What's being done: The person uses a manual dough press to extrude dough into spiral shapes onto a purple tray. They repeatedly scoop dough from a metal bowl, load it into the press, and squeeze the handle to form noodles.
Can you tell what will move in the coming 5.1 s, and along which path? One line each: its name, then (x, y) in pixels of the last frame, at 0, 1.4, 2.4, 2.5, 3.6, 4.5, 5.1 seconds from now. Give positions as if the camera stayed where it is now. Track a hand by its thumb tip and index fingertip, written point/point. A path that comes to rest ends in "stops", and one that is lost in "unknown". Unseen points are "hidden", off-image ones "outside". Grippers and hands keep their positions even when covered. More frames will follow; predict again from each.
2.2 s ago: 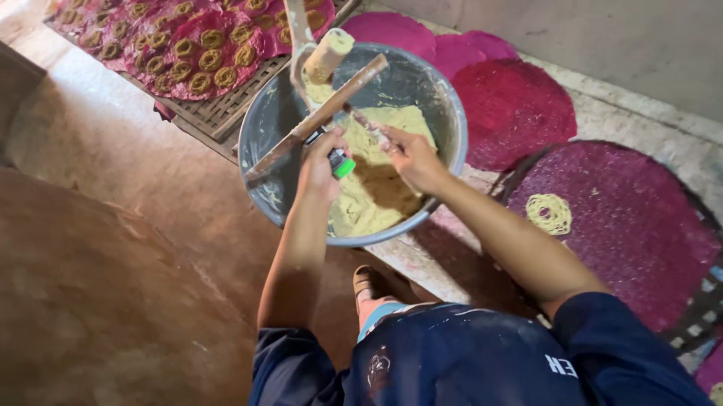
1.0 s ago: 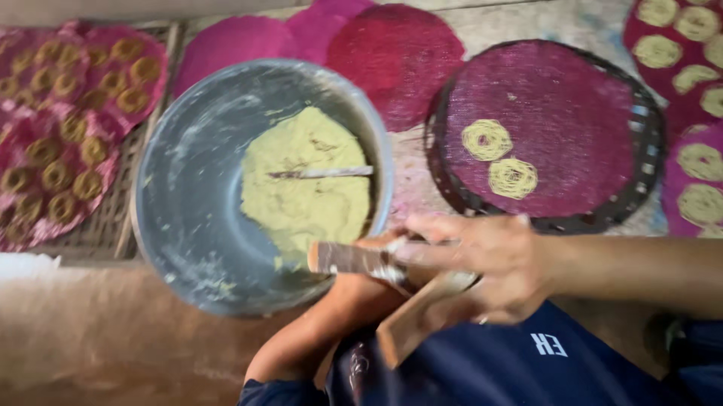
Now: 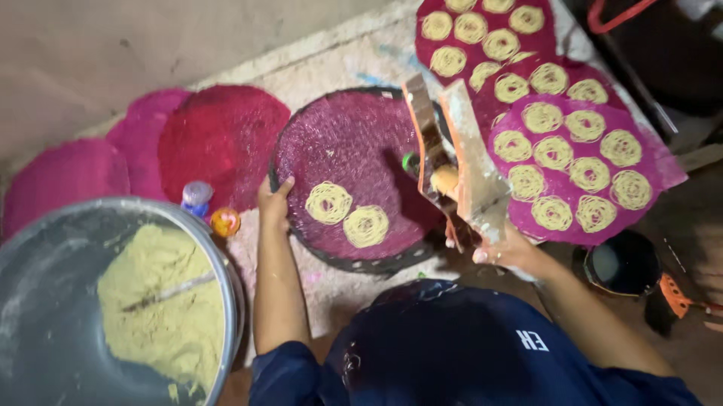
wooden dough press: (454, 175) (341, 197) (324, 177) (331, 175) (425, 141) (435, 169) (425, 176)
yellow dough noodle spiral: hidden (349, 232) (349, 232) (349, 232) (349, 232) (370, 242) (197, 315)
left hand: (294, 176)/(285, 163) (233, 186)/(241, 175) (210, 166)/(230, 162) unknown
right hand: (481, 258)/(469, 215) (402, 193)/(426, 218) (381, 177)/(402, 191) (377, 178)/(389, 193) (464, 186)/(427, 162) (462, 253)/(441, 208) (454, 252)/(429, 215)

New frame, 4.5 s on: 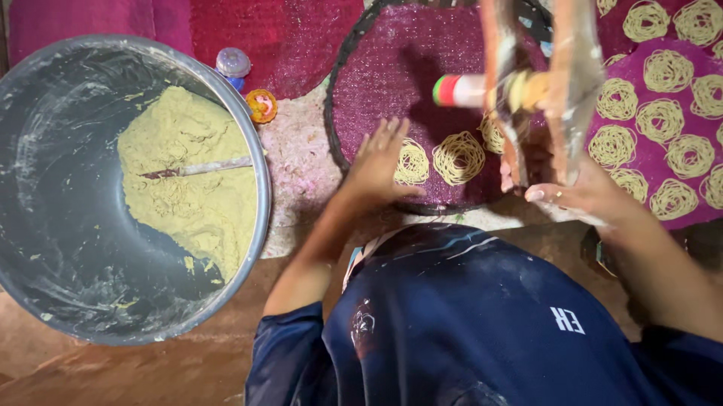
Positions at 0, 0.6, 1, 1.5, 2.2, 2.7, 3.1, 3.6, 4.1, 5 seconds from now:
wooden dough press: (531, 92) (525, 97) (436, 135) (421, 116) (399, 121) (429, 84) (455, 65) (479, 131) (475, 147) (438, 86)
yellow dough noodle spiral: (409, 162) (227, 196) hidden hidden hidden hidden hidden hidden hidden hidden
left hand: (425, 189)/(407, 115) (257, 178)/(228, 137) (304, 81)/(339, 64) (309, 74)/(320, 71) (275, 73)/(298, 75) (292, 35)/(334, 31) (377, 113)/(382, 89) (461, 190)/(462, 132) (455, 206)/(473, 161) (354, 6)/(365, 30)
right hand: (530, 199)/(516, 142) (534, 196)/(507, 147) (501, 143)/(493, 187) (467, 123)/(493, 157) (452, 123)/(473, 160) (496, 84)/(501, 129) (525, 65)/(489, 119) (501, 140)/(491, 189) (488, 199)/(480, 223) (499, 98)/(517, 130)

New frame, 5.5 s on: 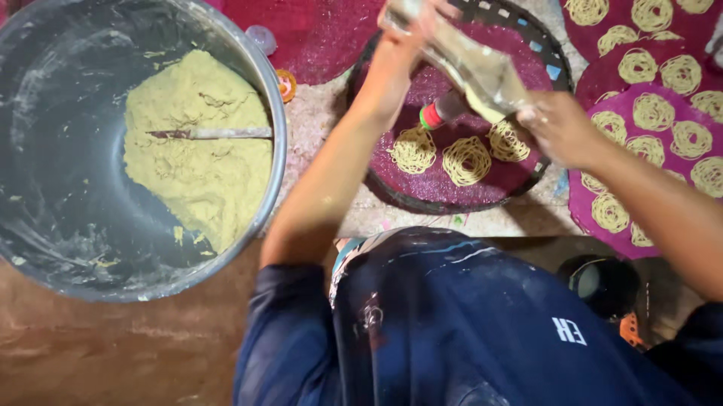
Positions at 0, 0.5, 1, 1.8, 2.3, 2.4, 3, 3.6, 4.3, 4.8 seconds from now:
wooden dough press: (472, 73) (471, 229) (405, 199) (442, 183) (436, 182) (432, 182) (377, 178) (349, 170) (159, 218) (114, 196)
yellow dough noodle spiral: (413, 150) (413, 150) (413, 150) (413, 150) (413, 150) (413, 150) hidden hidden (438, 119) (142, 185)
left hand: (429, 34)/(439, 30) (465, 276)/(500, 243) (351, 213)/(384, 179) (416, 224)/(428, 219) (405, 225)/(423, 212) (407, 222)/(426, 202) (385, 187)/(379, 153) (333, 160)/(318, 126) (187, 215)/(115, 193) (158, 194)/(89, 172)
right hand: (514, 107)/(517, 128) (555, 262)/(545, 205) (557, 160)/(565, 153) (527, 221)/(533, 234) (556, 223)/(560, 218) (591, 228)/(605, 212) (554, 268)/(551, 262) (489, 189)/(487, 168) (442, 144)/(424, 112) (178, 210)/(138, 196)

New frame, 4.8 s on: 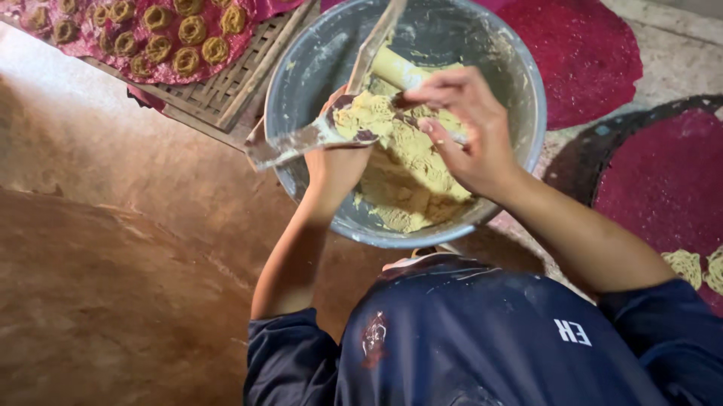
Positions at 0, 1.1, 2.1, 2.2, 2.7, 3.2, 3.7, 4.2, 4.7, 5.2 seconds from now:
wooden dough press: (359, 107) (290, 130) (319, 106) (324, 106) (361, 130) (346, 152) (319, 133) (357, 155) (567, 249) (638, 212)
flat wooden dough spatula: (443, 133) (437, 123) (417, 137) (415, 123) (420, 124) (404, 133) (383, 142) (430, 134) (382, 150) (340, 163)
left hand: (381, 122)/(361, 84) (311, 149)/(288, 130) (338, 132)/(288, 93) (347, 133)/(289, 93) (364, 154)/(328, 106) (358, 170)/(338, 126) (336, 152)/(312, 125) (371, 194)/(373, 159) (579, 268)/(598, 237) (606, 219)/(617, 187)
right hand: (407, 130)/(400, 104) (462, 142)/(457, 129) (448, 172)/(423, 144) (445, 153)/(421, 124) (435, 134)/(427, 133) (430, 151)/(423, 147) (402, 169)/(376, 143) (437, 153)/(418, 86) (667, 289)/(655, 255) (665, 327)/(625, 271)

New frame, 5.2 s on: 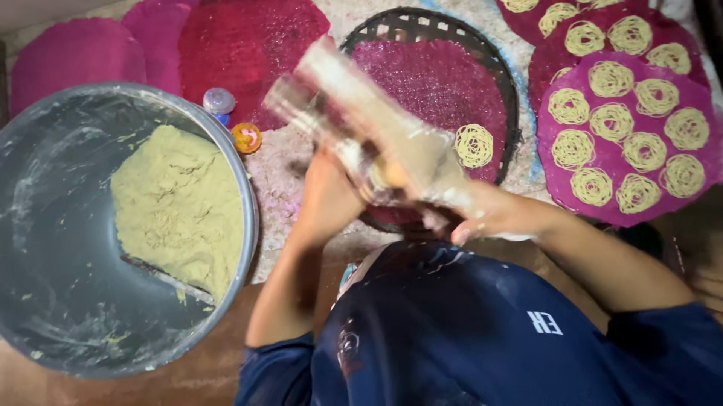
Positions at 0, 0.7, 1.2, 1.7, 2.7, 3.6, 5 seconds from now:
wooden dough press: (386, 152) (575, 110) (441, 133) (389, 146) (362, 143) (403, 104) (354, 151)
round black woven tray with purple mesh: (418, 122) (415, 115) (396, 129) stops
left hand: (374, 172)/(359, 142) (328, 162)/(337, 152) (313, 146)/(295, 115) (280, 113)/(293, 111) (249, 112)/(271, 110) (340, 181)/(335, 145) (245, 134)/(269, 136)
right hand: (458, 237)/(420, 198) (546, 190)/(541, 149) (512, 169)/(470, 168) (448, 145)/(465, 184) (416, 142)/(436, 172) (443, 118)/(444, 136) (390, 142)/(420, 163)

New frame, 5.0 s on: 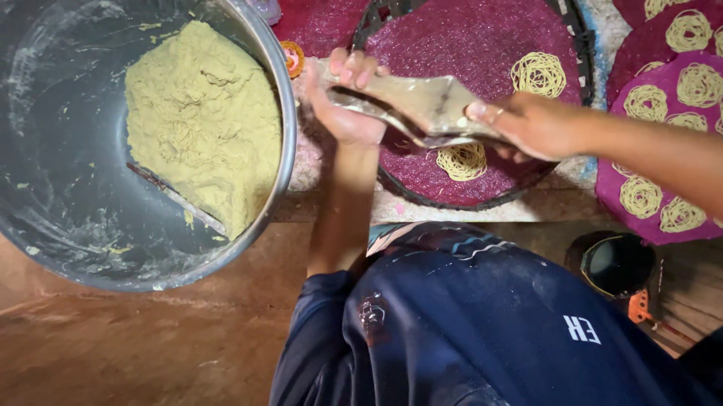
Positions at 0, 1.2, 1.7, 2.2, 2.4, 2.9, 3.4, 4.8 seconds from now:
wooden dough press: (427, 111) (424, 72) (452, 45) (409, 158) (397, 303) (318, 352) (186, 259) (112, 309)
flat wooden dough spatula: (177, 198) (177, 198) (177, 198) (177, 198) (177, 198) (177, 198) (177, 198) (275, 226)
left hand: (306, 61)/(335, 71) (323, 38)/(354, 32) (372, 139)/(375, 102) (428, 159)/(420, 109) (439, 300)/(444, 246) (262, 318)/(260, 293) (226, 293)/(218, 274) (143, 298)/(87, 302)
right hand: (471, 110)/(489, 139) (481, 80)/(475, 86) (506, 61)/(500, 88) (497, 223)/(501, 128) (488, 313)/(446, 235) (433, 370)/(414, 334) (229, 210)/(183, 200) (301, 243)/(283, 241)

